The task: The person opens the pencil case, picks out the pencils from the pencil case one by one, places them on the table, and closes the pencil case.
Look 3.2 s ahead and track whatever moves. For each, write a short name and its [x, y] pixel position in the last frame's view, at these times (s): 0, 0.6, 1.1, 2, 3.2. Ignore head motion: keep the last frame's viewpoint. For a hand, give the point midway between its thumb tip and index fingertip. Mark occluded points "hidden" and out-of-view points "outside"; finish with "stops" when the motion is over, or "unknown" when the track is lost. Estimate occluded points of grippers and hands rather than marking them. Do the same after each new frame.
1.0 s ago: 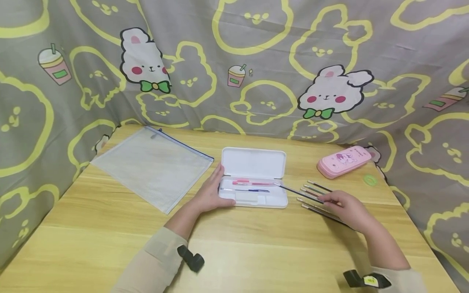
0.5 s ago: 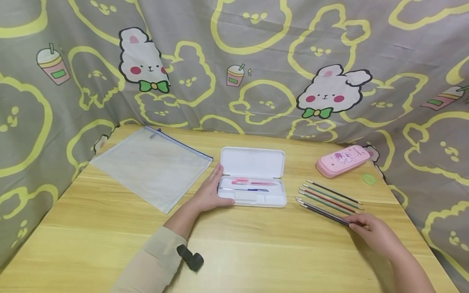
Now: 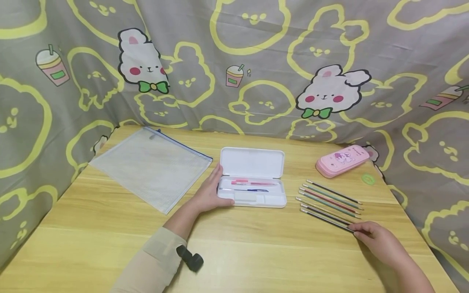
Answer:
white plastic pencil case: hidden [252, 180] [252, 181] [252, 180] [253, 191]
right hand: [354, 232] [352, 230] [320, 196] [283, 152] [287, 193]

